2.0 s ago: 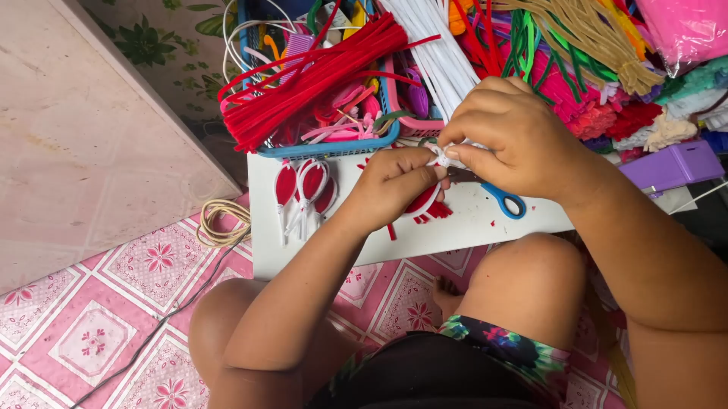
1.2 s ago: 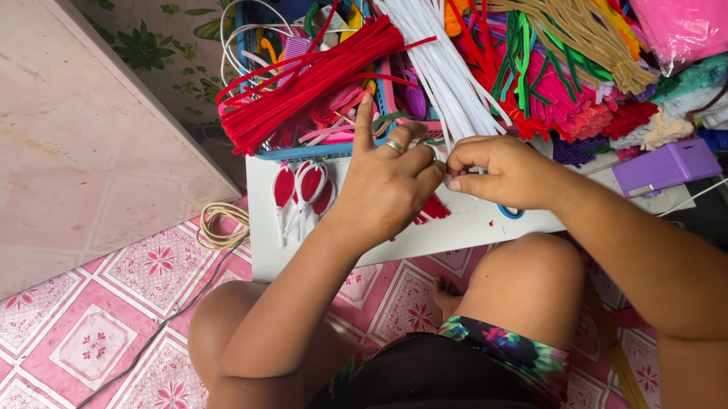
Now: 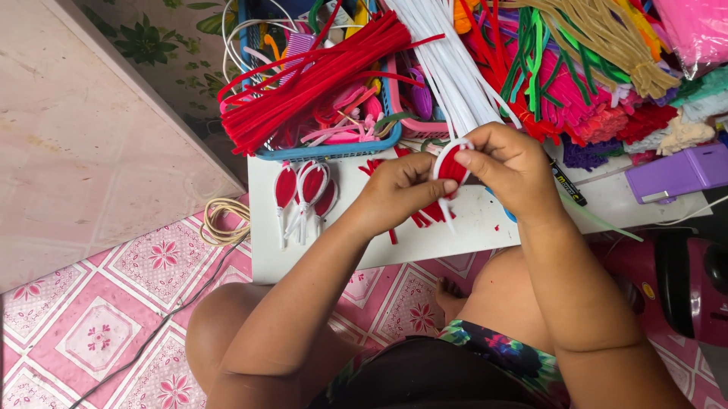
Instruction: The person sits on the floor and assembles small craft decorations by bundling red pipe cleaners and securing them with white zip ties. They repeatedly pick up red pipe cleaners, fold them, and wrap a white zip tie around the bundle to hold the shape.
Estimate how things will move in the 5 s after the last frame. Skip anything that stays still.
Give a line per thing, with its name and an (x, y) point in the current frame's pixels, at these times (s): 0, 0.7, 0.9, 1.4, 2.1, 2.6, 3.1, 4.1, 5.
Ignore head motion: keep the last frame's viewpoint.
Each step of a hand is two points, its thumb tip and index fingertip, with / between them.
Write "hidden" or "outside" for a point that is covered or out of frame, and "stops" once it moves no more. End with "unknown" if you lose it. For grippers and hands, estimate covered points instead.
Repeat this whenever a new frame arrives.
red and white pipe cleaner petal: (453, 166) (447, 177) (437, 182) (443, 212) (404, 186) (283, 189) (293, 185) stops
folded red pipe cleaner bundle: hidden hidden hidden hidden hidden hidden hidden (342, 19) (424, 111)
left hand: (449, 184)/(452, 182) (452, 212)/(455, 216) (456, 191)/(458, 197) (462, 218)/(463, 227) (406, 185)/(406, 177) (275, 185)/(272, 198) (253, 199)/(250, 197) (352, 86)/(354, 71) (317, 114)/(328, 108)
right hand: (461, 150)/(460, 152) (450, 157)/(452, 165) (444, 166)/(448, 175) (458, 189)/(441, 188) (443, 181)/(426, 160) (431, 187)/(413, 179) (486, 115)/(480, 107) (489, 117)/(492, 100) (525, 121)/(518, 118)

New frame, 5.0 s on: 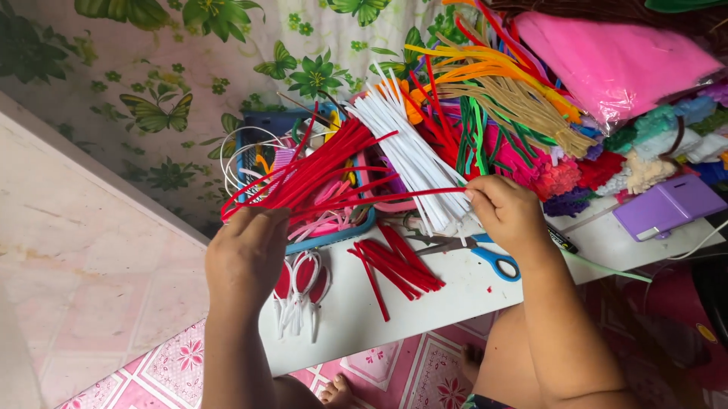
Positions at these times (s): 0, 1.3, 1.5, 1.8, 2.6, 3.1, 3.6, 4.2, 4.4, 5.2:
folded red pipe cleaner bundle: (375, 199) (373, 179) (361, 198) (341, 186) (347, 250) (348, 235) (324, 248) (375, 263) (375, 264) (374, 259)
left hand: (281, 219)/(288, 214) (403, 244)/(397, 244) (397, 242)/(394, 239) (389, 237)/(386, 232) (307, 234)/(310, 217) (328, 226)/(333, 216) (312, 237)/(314, 231) (366, 255)/(369, 246) (367, 257)/(370, 248) (374, 252)/(372, 249)
right hand: (474, 189)/(467, 188) (403, 246)/(400, 248) (402, 249)/(398, 254) (399, 241)/(398, 257) (396, 270)/(403, 287) (396, 258)/(399, 270) (377, 271)/(384, 270) (395, 269)/(389, 253) (393, 270)/(386, 255) (388, 257)/(381, 254)

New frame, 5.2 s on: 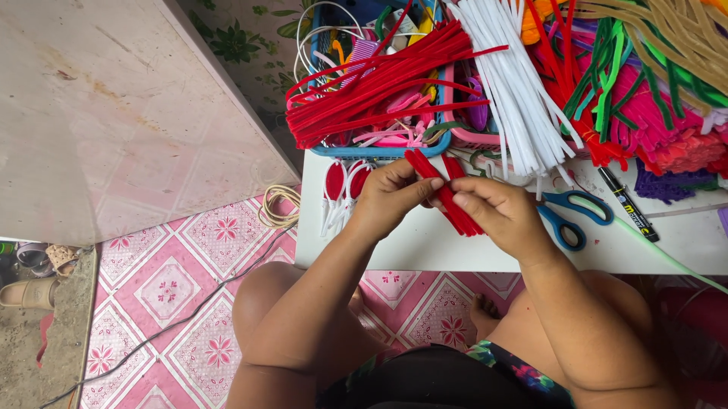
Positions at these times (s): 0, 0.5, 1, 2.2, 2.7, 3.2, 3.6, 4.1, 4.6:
folded red pipe cleaner bundle: (441, 191) (442, 198) (452, 223) (457, 189) (453, 181) (457, 179) (473, 223) (459, 223) (456, 197)
left hand: (444, 184)/(442, 180) (433, 176)/(433, 156) (449, 229)/(446, 230) (459, 169)/(456, 173) (456, 161)/(456, 158) (475, 181)/(471, 199) (483, 230)/(478, 238) (474, 230)/(471, 239) (465, 208)/(469, 217)
right hand: (460, 193)/(451, 188) (460, 210)/(458, 219) (462, 220)/(464, 229) (463, 170)/(465, 185) (436, 193)/(440, 212) (441, 207)/(436, 224) (480, 214)/(471, 213) (464, 213)/(457, 211) (519, 30)/(515, 23)

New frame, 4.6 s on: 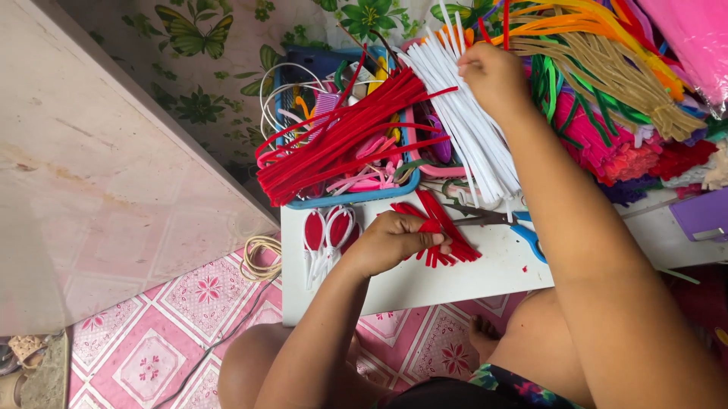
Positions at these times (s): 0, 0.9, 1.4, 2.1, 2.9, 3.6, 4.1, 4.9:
folded red pipe cleaner bundle: (432, 229) (413, 206) (412, 195) (409, 191) (434, 214) (465, 240) (466, 242) (463, 266)
white pipe cleaner: hidden hidden (441, 218) (454, 233) (460, 245) (466, 234) (470, 225) (481, 258)
left hand: (443, 239)/(448, 248) (432, 202)/(431, 216) (432, 195)/(433, 203) (415, 197)/(414, 203) (432, 213)/(425, 211) (454, 238)/(452, 234) (458, 241)/(457, 234) (472, 277)/(452, 285)
right hand: (463, 69)/(459, 63) (502, 149)/(506, 143) (457, 228)/(457, 227) (442, 230)/(443, 227) (513, 182)/(491, 175) (468, 198)/(456, 182) (494, 166)/(473, 162) (478, 267)/(479, 259)

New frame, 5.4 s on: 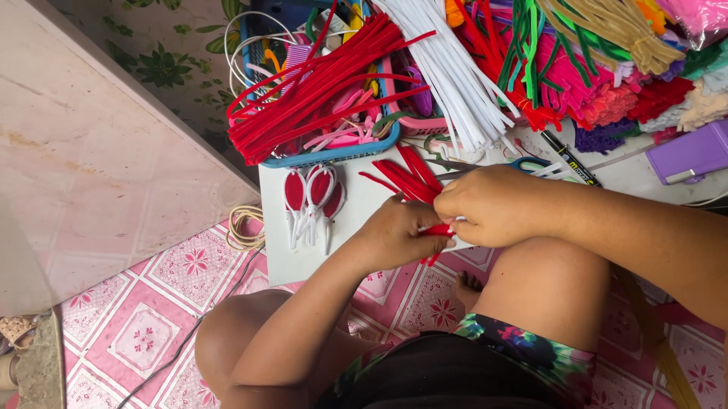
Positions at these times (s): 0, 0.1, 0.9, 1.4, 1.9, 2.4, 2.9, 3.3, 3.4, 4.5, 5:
folded red pipe cleaner bundle: (437, 231) (436, 226) (429, 227) (429, 237) (442, 207) (432, 219) (443, 214) (430, 202) (427, 204) (426, 186) (428, 182)
white pipe cleaner: (457, 223) (459, 216) (469, 235) (477, 248) (450, 183) (463, 224) (431, 194) (430, 183) (429, 184) (424, 166) (426, 164)
left hand: (452, 242)/(446, 238) (445, 230)/(442, 236) (444, 218)/(447, 220) (443, 229)/(451, 231) (444, 205)/(439, 206) (446, 215)/(446, 216) (445, 207)/(436, 207) (434, 192)/(424, 195) (435, 192)/(423, 195) (422, 193)/(416, 191) (419, 186)/(411, 194)
right hand: (457, 227)/(457, 221) (459, 220)/(462, 216) (451, 209)/(460, 212) (462, 219)/(453, 221) (457, 202)/(459, 214) (454, 207)/(451, 208) (459, 195)/(461, 196) (449, 198)/(445, 191) (441, 196)/(439, 194) (438, 168)/(437, 175) (419, 205)/(412, 206)

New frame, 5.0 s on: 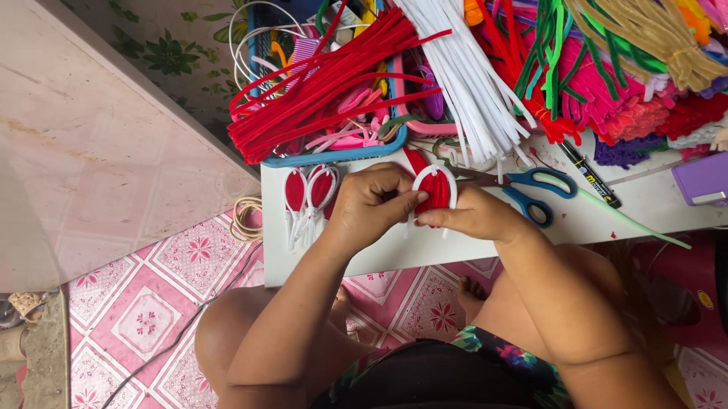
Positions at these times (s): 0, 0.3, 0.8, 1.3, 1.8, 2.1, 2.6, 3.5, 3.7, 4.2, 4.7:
folded red pipe cleaner bundle: (433, 191) (438, 194) (434, 196) (418, 207) (416, 229) (416, 245) (409, 257) (410, 248) (407, 243) (407, 235) (438, 220)
white pipe cleaner: (433, 172) (442, 173) (434, 177) (417, 205) (421, 214) (425, 220) (419, 250) (422, 247) (419, 242) (423, 219) (458, 216)
left hand: (424, 196)/(414, 204) (433, 206)/(422, 212) (451, 218)/(445, 230) (406, 225)/(410, 173) (417, 229)/(418, 226) (437, 239)/(448, 251) (443, 254)/(453, 259) (430, 232)/(437, 230) (438, 225)/(444, 226) (433, 213)/(438, 227) (435, 229)/(436, 226)
right hand: (423, 213)/(416, 214) (405, 230)/(400, 237) (413, 238)/(412, 262) (423, 217)/(441, 230) (450, 214)/(459, 219) (449, 222)/(423, 200) (440, 226)/(432, 223) (440, 220)/(448, 228) (435, 216)/(444, 216) (453, 192)/(453, 196) (445, 207)/(451, 204)

